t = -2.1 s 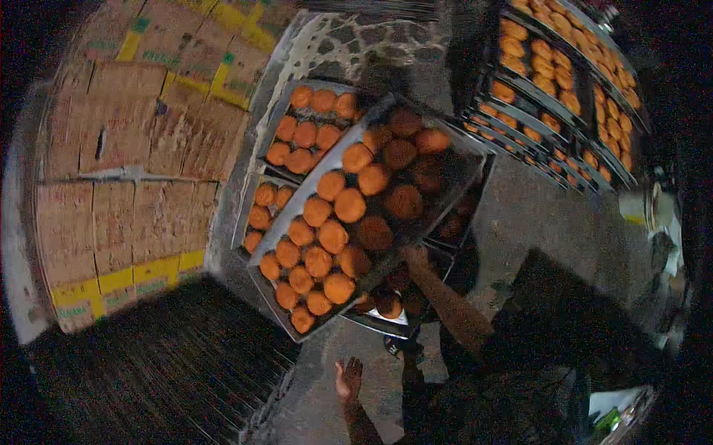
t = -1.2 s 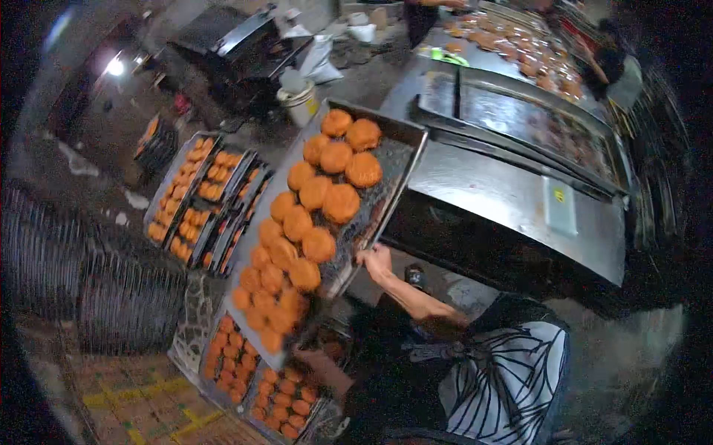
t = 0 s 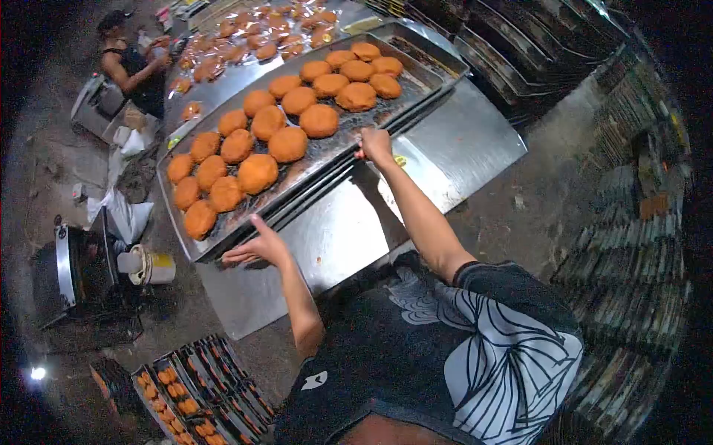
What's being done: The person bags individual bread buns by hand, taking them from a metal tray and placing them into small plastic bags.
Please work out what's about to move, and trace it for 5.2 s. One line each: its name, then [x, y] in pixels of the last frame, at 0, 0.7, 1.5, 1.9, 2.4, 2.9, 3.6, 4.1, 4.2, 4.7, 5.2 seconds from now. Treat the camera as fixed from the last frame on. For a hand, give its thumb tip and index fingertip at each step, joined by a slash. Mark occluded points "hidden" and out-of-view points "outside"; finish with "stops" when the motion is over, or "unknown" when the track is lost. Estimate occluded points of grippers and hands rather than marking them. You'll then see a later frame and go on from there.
round orange bun: [319, 120] [318, 122] [318, 122] [317, 122] [316, 160] [350, 138] [325, 63] [333, 26] [333, 26] hidden hidden
round orange bun: [257, 174] [255, 171] [255, 171] [255, 171] [255, 171] [255, 171] [255, 171] [255, 171] [255, 171] [256, 170] [327, 132]
round orange bun: [287, 145] [296, 127] stops
clear plastic bag with yellow label: hidden hidden [418, 184] [275, 195] [286, 165] [312, 131] [325, 61] [333, 26] [333, 26] hidden hidden
clear plastic bag with yellow label: hidden hidden hidden hidden hidden hidden hidden [426, 162] [437, 161] [243, 242] [209, 231]
left hand: [259, 213]/[229, 251] [416, 181]/[419, 183] [432, 155]/[430, 153] [284, 168]/[284, 161] [288, 144]/[285, 128] [356, 102]/[346, 93] [426, 183]/[423, 171] [436, 169]/[433, 171] [451, 163]/[447, 165] [237, 242]/[242, 232] [214, 225]/[200, 222]
right hand: [363, 130]/[359, 145] [418, 99]/[424, 99] [430, 154]/[429, 161] [318, 137]/[317, 118] [336, 147]/[327, 99] [376, 127]/[388, 79] [369, 34]/[366, 31] [442, 167]/[443, 169] [444, 163]/[441, 163] [252, 201]/[241, 189] [254, 196]/[222, 174]

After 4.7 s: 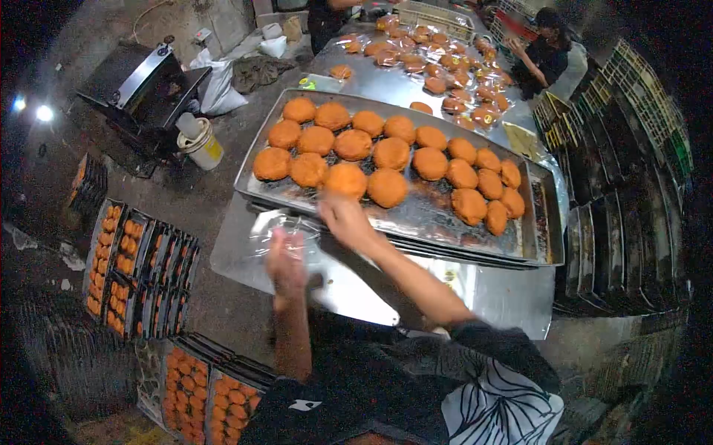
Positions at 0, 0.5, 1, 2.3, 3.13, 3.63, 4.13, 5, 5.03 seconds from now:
round orange bun: [309, 169] [313, 198] [429, 225] hidden hidden hidden hidden hidden hidden
round orange bun: [345, 181] [424, 206] [424, 206] [400, 212] [438, 215] [431, 216] [437, 242] hidden hidden
clear plastic bag with yellow label: [281, 236] [263, 201] [443, 232] hidden hidden hidden hidden hidden hidden
clear plastic bag with yellow label: hidden hidden hidden [358, 228] [447, 199] [468, 214] [480, 257] hidden hidden
left hand: [277, 232]/[287, 226] [272, 204]/[264, 184] [444, 290]/[447, 275] [358, 217]/[361, 207] [452, 217]/[460, 209] [462, 250]/[467, 240] [455, 310]/[460, 298] [480, 309]/[475, 309] [481, 303]/[476, 301]
right hand: [318, 215]/[320, 194] [324, 221]/[317, 184] [461, 235]/[463, 228] [411, 217]/[431, 209] [469, 253]/[518, 224] [470, 254]/[518, 234] [496, 255]/[498, 244] [484, 320]/[484, 316] [486, 313]/[485, 310]

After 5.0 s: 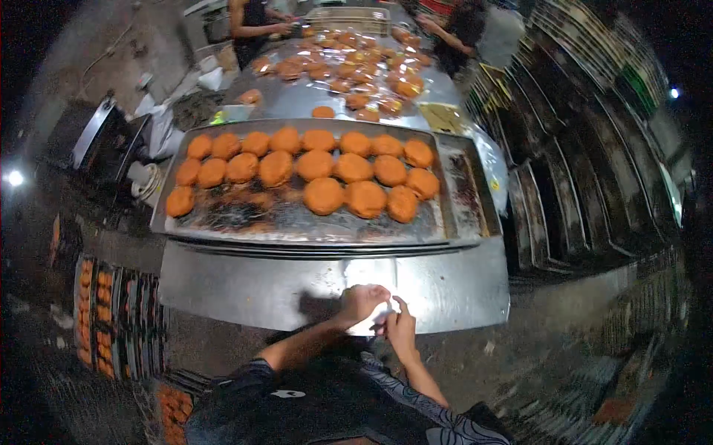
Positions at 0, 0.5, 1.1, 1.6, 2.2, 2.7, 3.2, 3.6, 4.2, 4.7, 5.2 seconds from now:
round orange bun: [199, 147] [199, 147] [184, 146] [205, 204] [199, 237] [342, 203] hidden hidden hidden hidden hidden
round orange bun: [242, 167] [242, 167] [242, 167] [242, 167] [242, 167] [242, 167] [242, 167] [242, 167] [269, 217] [265, 225] [332, 242]
round orange bun: [226, 146] [226, 146] [226, 146] [220, 165] [250, 162] stops
round orange bun: [256, 144] [256, 144] [256, 144] [246, 160] [280, 167] stops
clear plastic bag with yellow label: [381, 303] [315, 283] [139, 246] [142, 268] [155, 218] [339, 201] hidden hidden hidden hidden hidden
clear plastic bag with yellow label: hidden hidden hidden hidden hidden hidden [391, 309] [359, 276] [175, 239] [205, 223] [326, 245]
left hand: [386, 299]/[384, 296] [308, 272]/[309, 267] [140, 242]/[143, 237] [139, 269]/[145, 262] [162, 233]/[164, 214] [364, 331]/[359, 311] [391, 315]/[390, 314] [379, 313]/[378, 307] [163, 241]/[175, 229] [217, 233]/[219, 213] [342, 293]/[348, 288]
right hand: [394, 308]/[395, 305] [319, 284]/[316, 277] [183, 153]/[183, 144] [194, 184]/[188, 161] [184, 253]/[173, 209] [347, 173]/[350, 176] [382, 329]/[387, 326] [388, 293]/[378, 287] [252, 232]/[247, 209] [238, 255]/[252, 207] [342, 212]/[345, 207]

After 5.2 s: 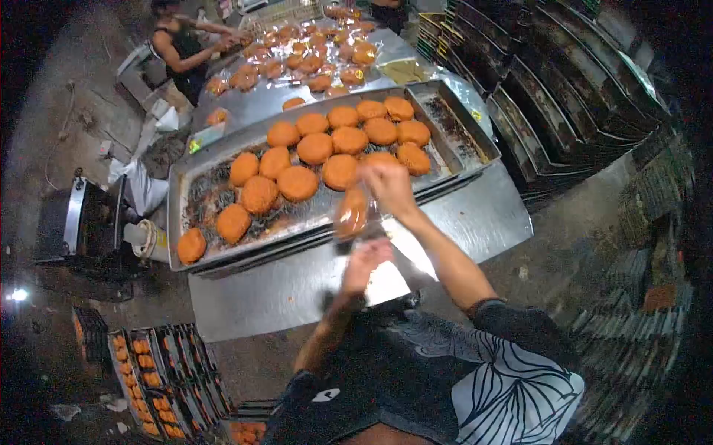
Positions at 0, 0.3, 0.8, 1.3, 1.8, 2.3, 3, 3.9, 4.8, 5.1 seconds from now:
round orange bun: [341, 171] [341, 171] [341, 171] [340, 171] [299, 217] [376, 188] hidden hidden hidden hidden
round orange bun: [352, 211] [338, 23] hidden hidden hidden hidden hidden hidden hidden hidden
round orange bun: [258, 195] [258, 195] [258, 195] [258, 195] [258, 195] [258, 195] [258, 195] [275, 197] [320, 207] [337, 212]
clear plastic bag with yellow label: [354, 209] [341, 22] hidden hidden hidden hidden hidden hidden hidden hidden
clear plastic bag with yellow label: hidden hidden [420, 259] [277, 229] [239, 222] [383, 188] hidden hidden hidden hidden
clear plastic bag with yellow label: hidden hidden hidden hidden hidden hidden [415, 263] [192, 301] [290, 185] [324, 195]
left hand: [383, 251]/[386, 245] [405, 275]/[400, 269] [426, 257]/[423, 258] [280, 232]/[279, 222] [262, 232]/[257, 208] [411, 272]/[408, 263] [417, 270]/[418, 269] [191, 304]/[196, 294] [303, 211]/[313, 194] [329, 212]/[346, 206]
right hand: [358, 173]/[359, 169] [370, 197]/[368, 175] [430, 260]/[427, 257] [328, 191]/[341, 177] [308, 247]/[299, 199] [383, 156]/[379, 155] [425, 269]/[426, 263] [275, 213]/[263, 197] [315, 226]/[357, 173] [344, 232]/[356, 189]

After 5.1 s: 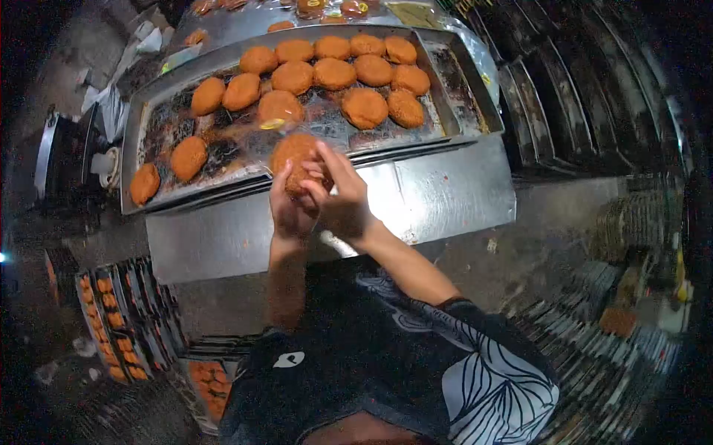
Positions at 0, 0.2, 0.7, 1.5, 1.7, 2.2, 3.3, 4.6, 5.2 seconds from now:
round orange bun: [280, 110] [280, 110] [280, 110] [280, 110] [257, 112] [263, 171] hidden hidden hidden
round orange bun: [207, 96] [207, 96] [207, 96] [207, 96] [207, 96] [207, 96] [207, 96] [207, 96] [234, 179]
clear plastic bag with yellow label: [284, 142] [311, 154] hidden hidden hidden hidden hidden hidden hidden
clear plastic bag with yellow label: hidden hidden [372, 224] [210, 197] [152, 219] [226, 152] hidden hidden hidden
clear plastic bag with yellow label: hidden hidden hidden hidden hidden hidden [378, 204] [147, 210] [162, 165]
left hand: [288, 163]/[311, 157] [333, 189]/[343, 188] [372, 222]/[372, 220] [212, 199]/[222, 185] [149, 224]/[153, 202] [254, 177]/[270, 157] [378, 224]/[377, 225] [150, 211]/[157, 195] [181, 178]/[195, 152]
right hand: [303, 190]/[325, 140] [338, 148]/[352, 130] [384, 237]/[381, 232] [258, 179]/[261, 150] [249, 128]/[260, 97] [266, 194]/[293, 133] [387, 242]/[383, 235] [188, 146]/[175, 128] [218, 193]/[207, 150]

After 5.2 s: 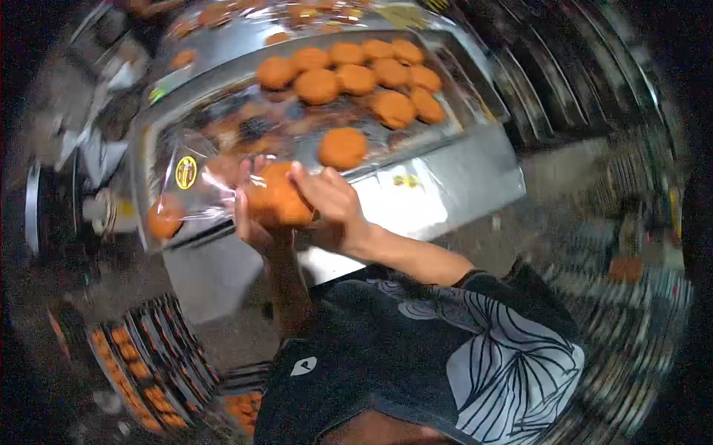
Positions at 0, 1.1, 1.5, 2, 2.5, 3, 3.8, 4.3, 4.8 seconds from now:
round orange bun: [342, 148] [342, 148] [342, 148] [338, 147] [363, 143] outside hidden hidden hidden
clear plastic bag with yellow label: hidden [429, 194] [423, 170] [237, 184] [338, 135] outside hidden hidden hidden
clear plastic bag with yellow label: hidden hidden hidden hidden hidden [420, 198] [422, 207] [415, 207] [221, 182]
left hand: [240, 197]/[250, 167] [442, 210]/[438, 211] [442, 203]/[437, 195] [232, 190]/[234, 174] [375, 165]/[374, 147] [423, 233]/[421, 230] [436, 212]/[431, 213] [421, 189]/[422, 188] [231, 194]/[225, 181]
right hand: [295, 207]/[292, 158] [452, 226]/[448, 226] [455, 168]/[435, 164] [343, 151]/[349, 121] [387, 150]/[399, 121] [432, 210]/[425, 201] [438, 219]/[436, 212] [430, 204]/[425, 196] [276, 153]/[277, 145]

